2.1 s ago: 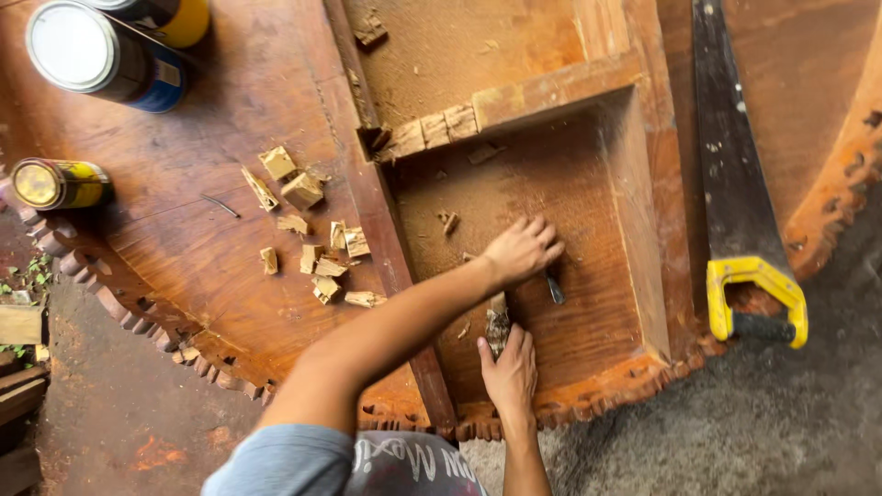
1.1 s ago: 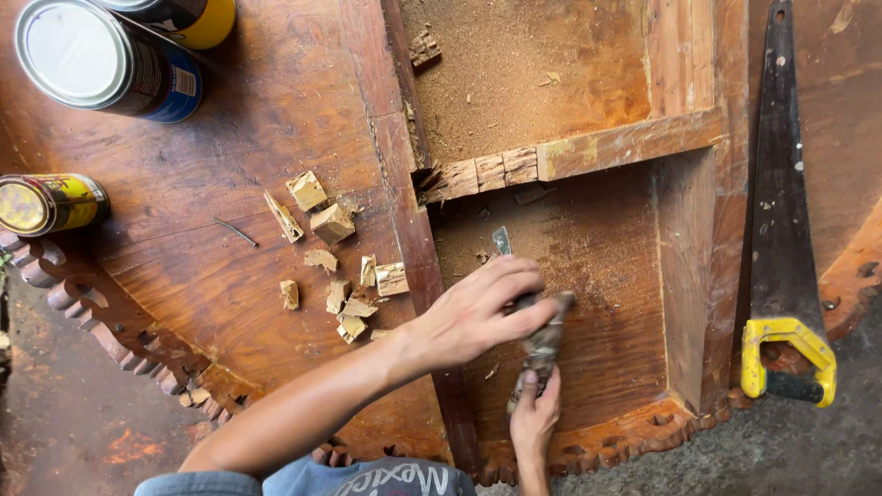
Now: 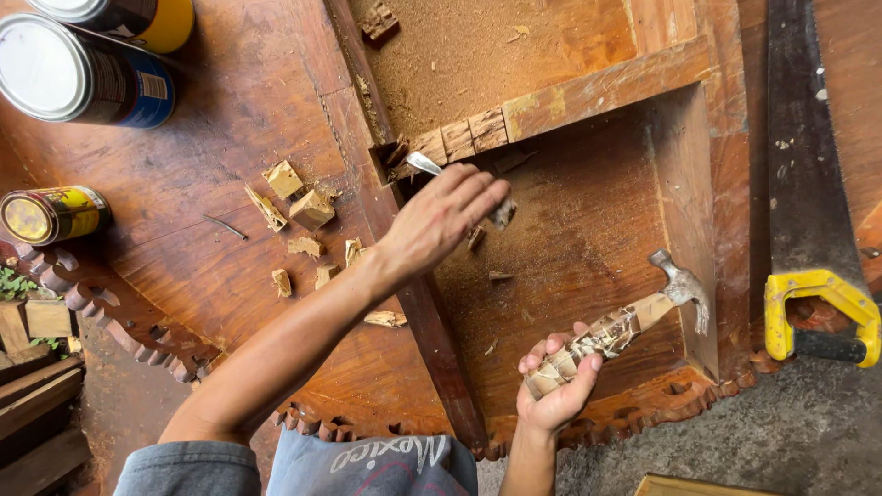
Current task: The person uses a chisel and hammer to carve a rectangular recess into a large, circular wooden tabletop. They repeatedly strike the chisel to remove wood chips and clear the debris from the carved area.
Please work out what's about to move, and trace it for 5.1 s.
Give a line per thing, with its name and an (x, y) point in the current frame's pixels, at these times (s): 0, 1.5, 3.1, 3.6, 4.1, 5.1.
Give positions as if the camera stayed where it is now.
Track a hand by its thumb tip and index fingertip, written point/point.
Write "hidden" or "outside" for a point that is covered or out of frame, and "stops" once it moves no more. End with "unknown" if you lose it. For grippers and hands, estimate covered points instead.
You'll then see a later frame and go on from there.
claw hammer with wrapped wooden handle: (623, 325) (569, 295) (539, 250) (539, 250) (539, 250) (533, 281)
chisel with worn handle: (462, 187) (462, 281) hidden hidden hidden (327, 113)
left hand: (469, 208)/(501, 178) (475, 286)/(492, 287) unknown
right hand: (599, 359)/(577, 325) (531, 331)/(538, 336) (395, 137)/(404, 142) (390, 129)/(397, 129) (423, 156)/(439, 133) (519, 328)/(539, 321)

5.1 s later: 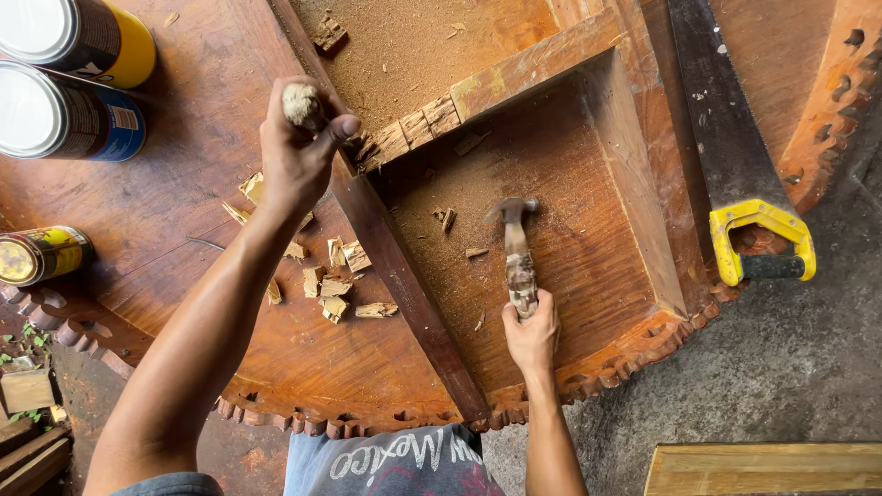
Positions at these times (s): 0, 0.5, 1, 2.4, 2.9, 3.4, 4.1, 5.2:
claw hammer with wrapped wooden handle: (518, 262) (515, 239) (438, 180) (529, 192) (543, 252) (531, 241) (533, 243) (522, 249)
chisel with worn handle: (306, 114) (345, 125) (349, 128) (372, 88) (353, 136) (363, 121) (379, 100) (331, 115)
left hand: (359, 122)/(328, 97) (367, 144)/(351, 116) (364, 148)/(345, 118) (400, 57)/(391, 86) (380, 133)/(358, 106) (389, 136)/(392, 115) (392, 107)/(369, 84) (359, 129)/(343, 97)
right hand: (511, 306)/(529, 296) (488, 300)/(503, 294) (430, 239)/(442, 227) (509, 258)/(506, 267) (523, 302)/(517, 308) (507, 271)/(529, 274) (505, 266)/(544, 260) (503, 267)/(538, 260)

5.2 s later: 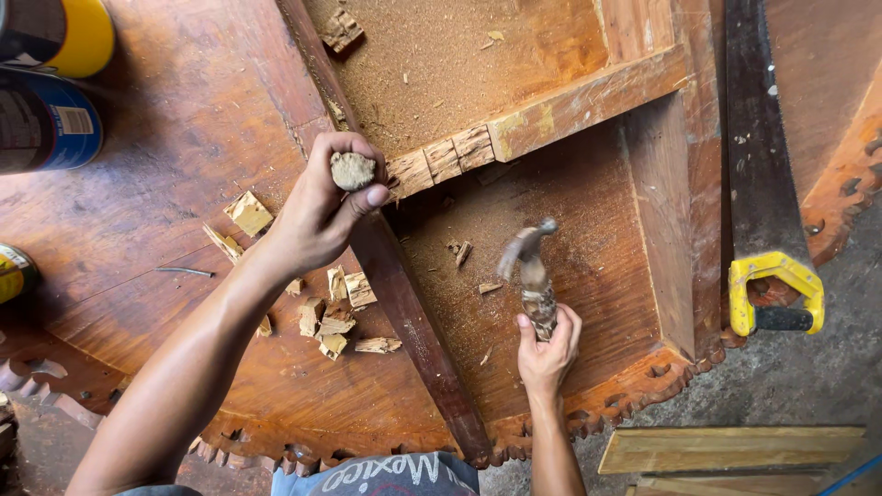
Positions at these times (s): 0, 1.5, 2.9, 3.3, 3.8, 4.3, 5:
claw hammer with wrapped wooden handle: (535, 287) (445, 238) (582, 289) (538, 348) (552, 348) (587, 325) (609, 328)
chisel with worn handle: (354, 172) (367, 177) (394, 164) (387, 265) (394, 165) (434, 262) (421, 268)
left hand: (386, 189)/(369, 152) (376, 204)/(378, 159) (413, 180)/(397, 145) (398, 271)/(408, 250) (394, 190)/(392, 159) (449, 278)/(466, 256) (435, 279)/(442, 261)
right hand: (520, 313)/(553, 303) (469, 306)/(484, 289) (567, 362)/(534, 345) (538, 395)/(518, 394) (542, 390)/(538, 390) (579, 374)/(560, 367) (586, 386)/(574, 344)

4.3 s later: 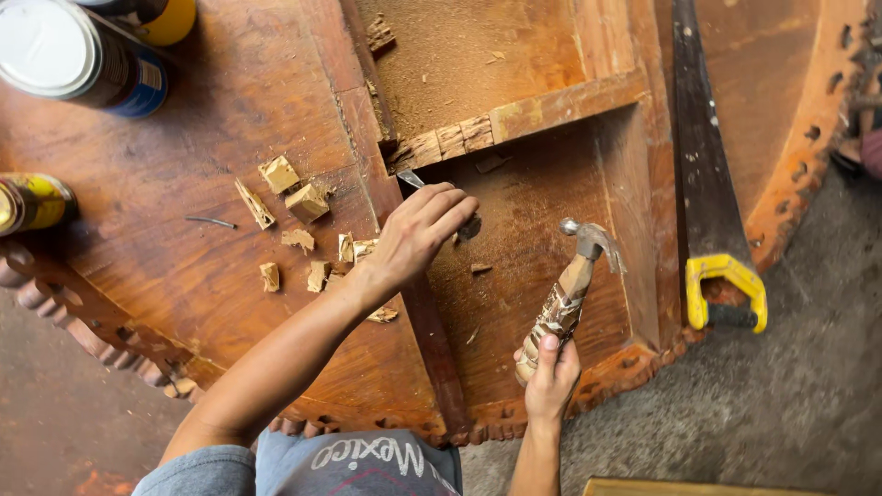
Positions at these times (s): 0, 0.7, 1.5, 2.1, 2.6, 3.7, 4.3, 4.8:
claw hammer with wrapped wooden handle: (566, 296) (587, 300) (510, 286) (540, 280) (558, 277) (521, 249) (565, 235) (525, 221)
chisel with worn handle: (441, 204) (428, 210) (427, 210) (421, 200) (444, 188) (430, 169) stops
left hand: (452, 222)/(470, 200) (438, 223)/(448, 204) (437, 228)/(446, 205) (446, 235)/(449, 210) (472, 201)/(479, 187) (444, 181)/(449, 166) (422, 184)/(441, 154) (421, 192)/(443, 164)
right hand: (557, 338)/(539, 337) (563, 343)/(554, 314) (510, 326)/(505, 312) (527, 318)/(519, 317) (547, 319)/(540, 320) (512, 298)/(503, 302) (559, 290)/(554, 291) (524, 271)/(540, 281)

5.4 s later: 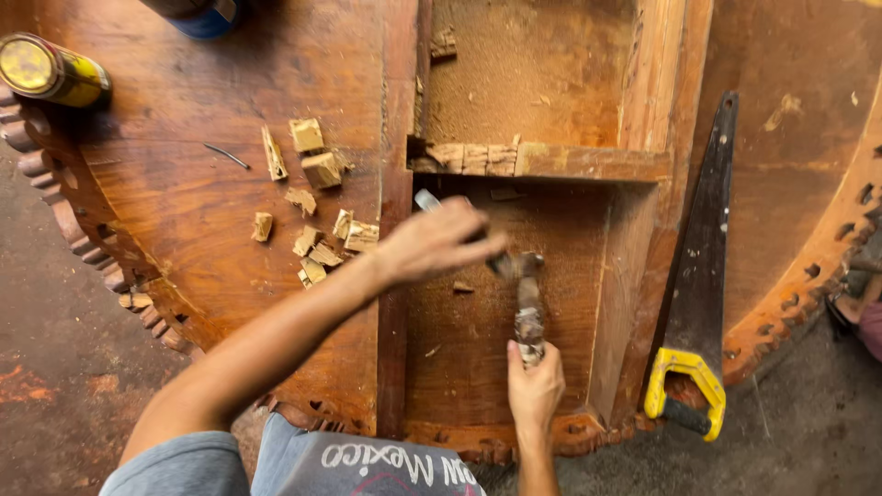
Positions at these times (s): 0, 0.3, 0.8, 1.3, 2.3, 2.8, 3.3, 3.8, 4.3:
claw hammer with wrapped wooden handle: (528, 313) (505, 310) (501, 276) (495, 231) (495, 231) (500, 247) (503, 260) (500, 288) (505, 290)
chisel with worn handle: (463, 231) (387, 13) outside outside (426, 0) (418, 35) (411, 72) (403, 112) (402, 140)
small broken wood chip: (427, 153) (427, 153) (427, 153) (426, 195) hidden hidden hidden hidden hidden
left hand: (473, 241)/(506, 240) (400, 7)/outside (420, 9)/outside (419, 2)/outside (424, 14)/outside unknown
right hand: (514, 342)/(536, 342) (495, 343)/(525, 332) (462, 172)/(482, 145) (430, 195)/(439, 185) (462, 149)/(461, 130) (466, 168)/(465, 154) (500, 292)/(540, 267) (483, 332)/(524, 298) (492, 328)/(520, 307)

